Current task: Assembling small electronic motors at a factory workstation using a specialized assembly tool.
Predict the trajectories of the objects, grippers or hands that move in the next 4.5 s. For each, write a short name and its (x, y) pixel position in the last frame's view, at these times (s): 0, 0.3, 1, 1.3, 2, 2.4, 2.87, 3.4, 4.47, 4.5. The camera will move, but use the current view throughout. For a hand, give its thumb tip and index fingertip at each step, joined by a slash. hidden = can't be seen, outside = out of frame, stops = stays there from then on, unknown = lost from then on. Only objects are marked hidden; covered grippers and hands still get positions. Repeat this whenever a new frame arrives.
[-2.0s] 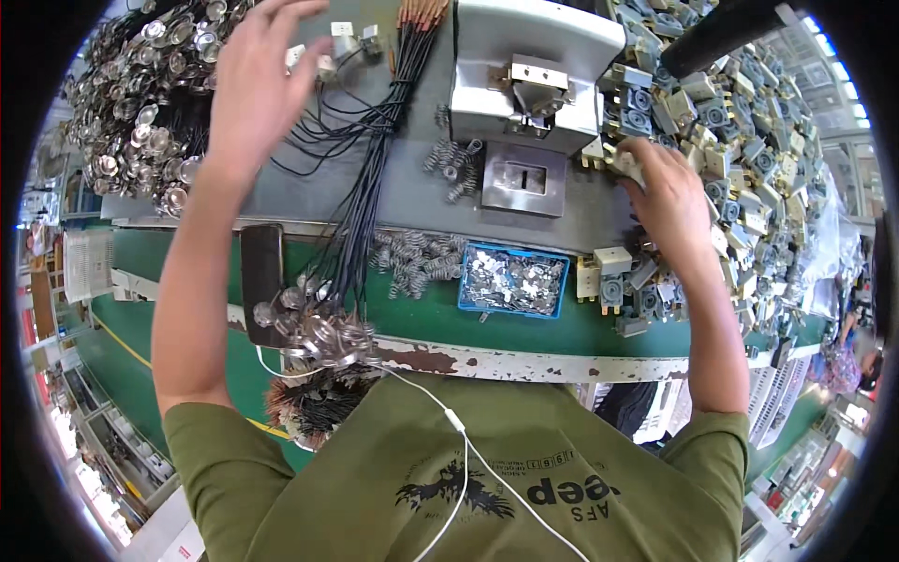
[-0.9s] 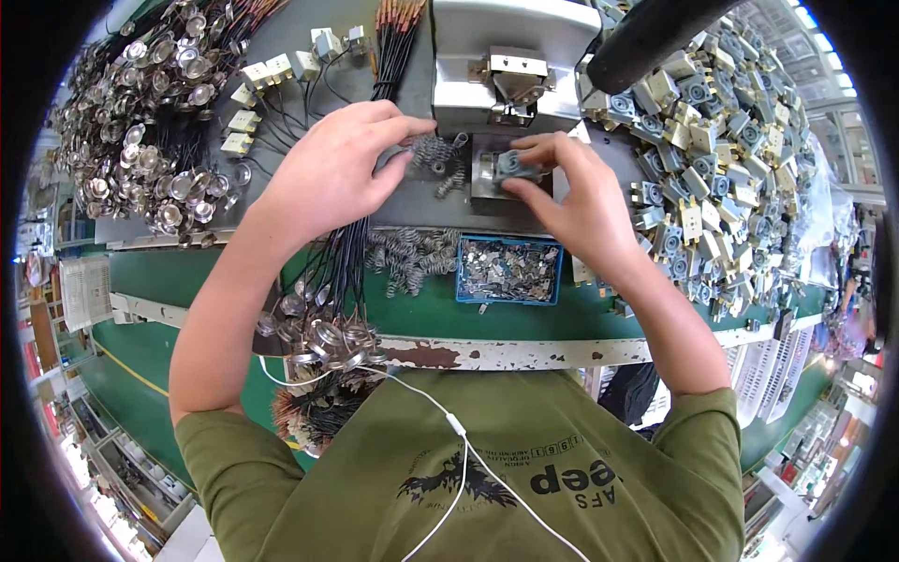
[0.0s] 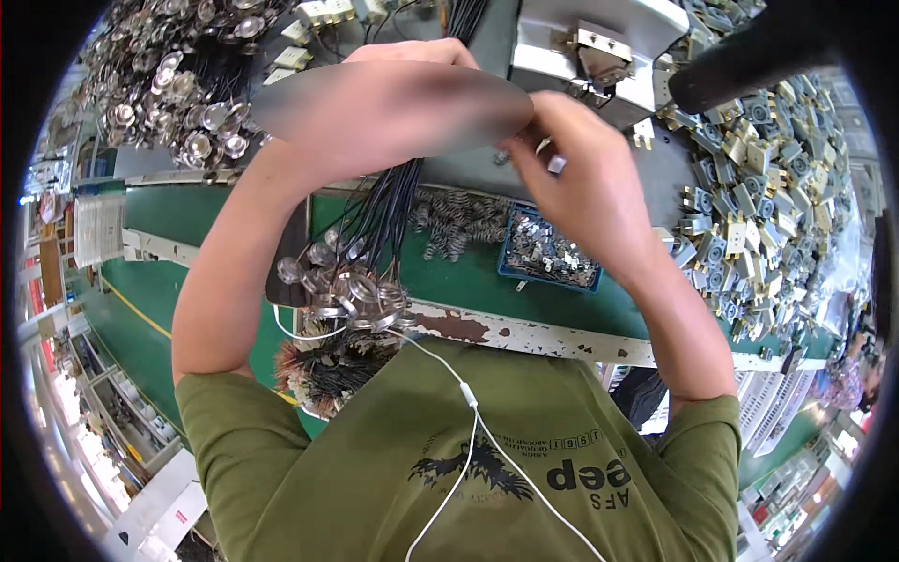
bundle of black wires with metal discs: (393, 194) (393, 194) (387, 153) (375, 138) (350, 130) (385, 153) (429, 73) stops
single black wire with metal disc: hidden hidden hidden (380, 318) (458, 303) (438, 271) (617, 200) (590, 230) (605, 178) (599, 184)
left hand: (463, 102)/(472, 79) (427, 102)/(441, 82) (369, 178)/(344, 162) (346, 164)/(339, 152) (320, 162)/(322, 144) (348, 193)/(336, 173) (516, 124)/(532, 104) (569, 147)/(572, 136) (529, 167)/(546, 158) (523, 170)/(543, 160)
right hand: (503, 152)/(498, 133) (401, 237)/(429, 240) (417, 225)/(418, 205) (373, 188)/(390, 188) (405, 161)/(411, 156) (423, 263)/(408, 254) (611, 208)/(599, 179) (586, 246)/(586, 213) (625, 169)/(596, 154) (614, 177)/(587, 161)

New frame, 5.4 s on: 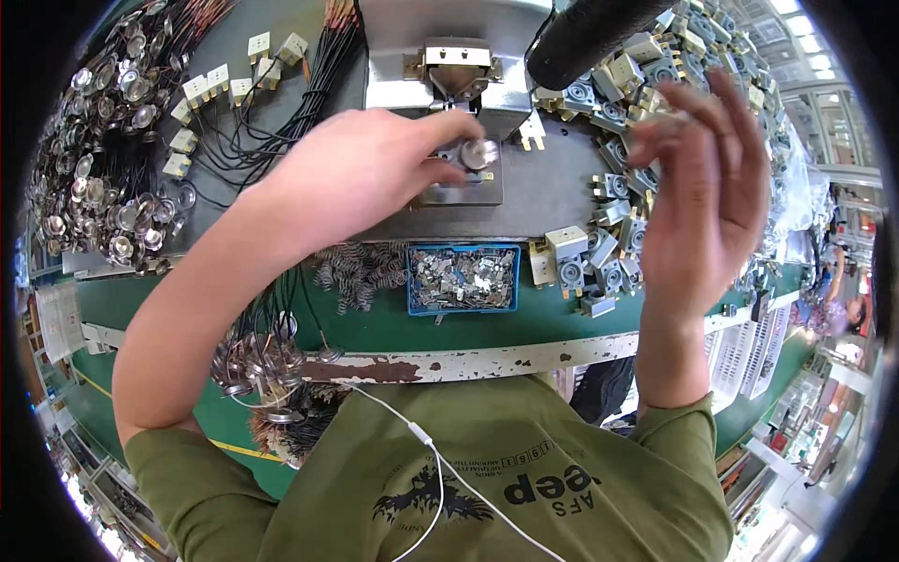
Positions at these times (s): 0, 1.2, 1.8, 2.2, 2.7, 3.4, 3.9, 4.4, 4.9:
single black wire with metal disc: (478, 153) (461, 168) stops
black electric screwdriver: (590, 34) outside outside outside outside (648, 44) (613, 55) (578, 46) (681, 70)
left hand: (445, 186)/(459, 148) (438, 185)/(456, 155) (442, 186)/(457, 155) (439, 186)/(461, 156) (439, 181)/(460, 153) (437, 183)/(452, 151) (436, 181)/(450, 150) (431, 178)/(448, 149) (401, 166)/(412, 153)
right hand: (709, 144)/(718, 70) outside unknown

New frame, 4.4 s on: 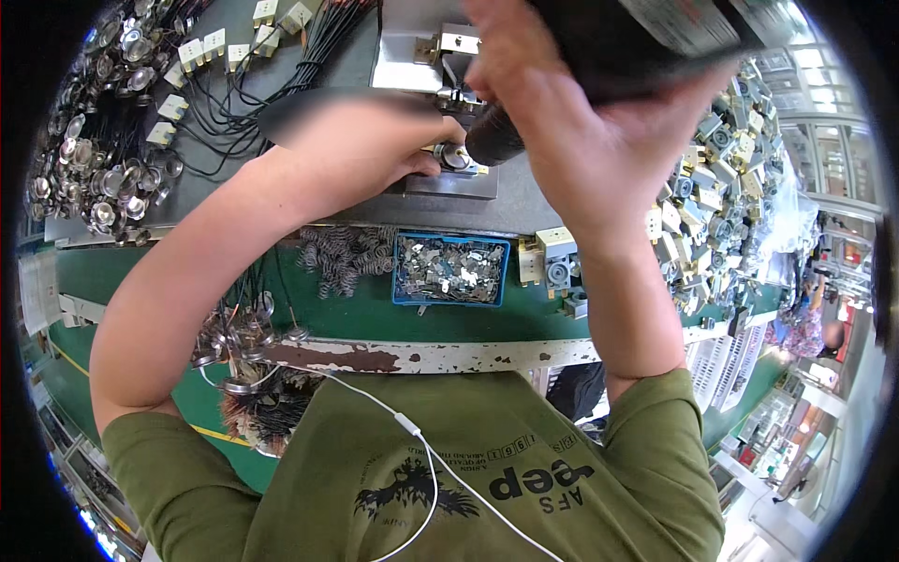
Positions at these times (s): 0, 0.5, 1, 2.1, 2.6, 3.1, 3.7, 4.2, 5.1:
black electric screwdriver: (597, 49) (687, 86) (698, 94) (658, 110) (689, 31) outside outside outside (618, 44)
left hand: (425, 167)/(446, 139) (396, 152)/(408, 140) (399, 118)/(407, 104) (426, 274)/(431, 268) (434, 290)/(450, 273) (446, 283)/(452, 272) (442, 256)/(450, 240) (441, 256)/(446, 246) (412, 178)/(412, 169)
right hand: outside outside (667, 16)/(778, 9) (740, 35)/(729, 19) unknown

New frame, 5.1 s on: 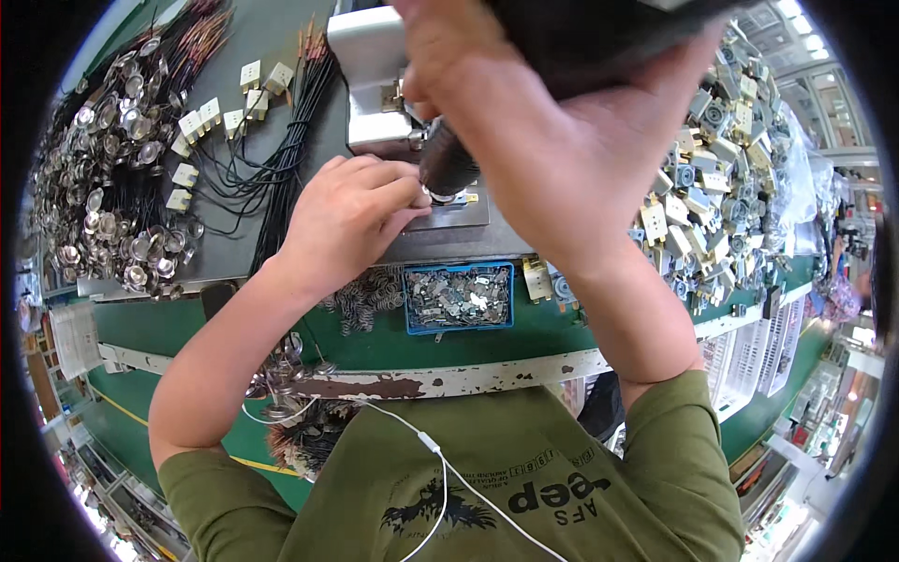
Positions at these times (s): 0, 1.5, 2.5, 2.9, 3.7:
grey and cream thermostat body with brass tabs: (449, 195) (449, 195) (447, 173) hidden hidden
single black wire with metal disc: (444, 192) (448, 189) (424, 177) hidden hidden
black electric screwdriver: (562, 49) (498, 40) (580, 23) stops
grey and cream thermostat body with brass tabs: hidden hidden hidden (565, 115) (495, 206)
left hand: (410, 215)/(408, 207) (428, 210)/(417, 184) (412, 207)/(428, 175) (318, 160)/(319, 136) (342, 207)/(343, 187)
right hand: outside (317, 96)/outside (709, 62)/(825, 106) (575, 130)/(563, 99) (502, 229)/(488, 191)

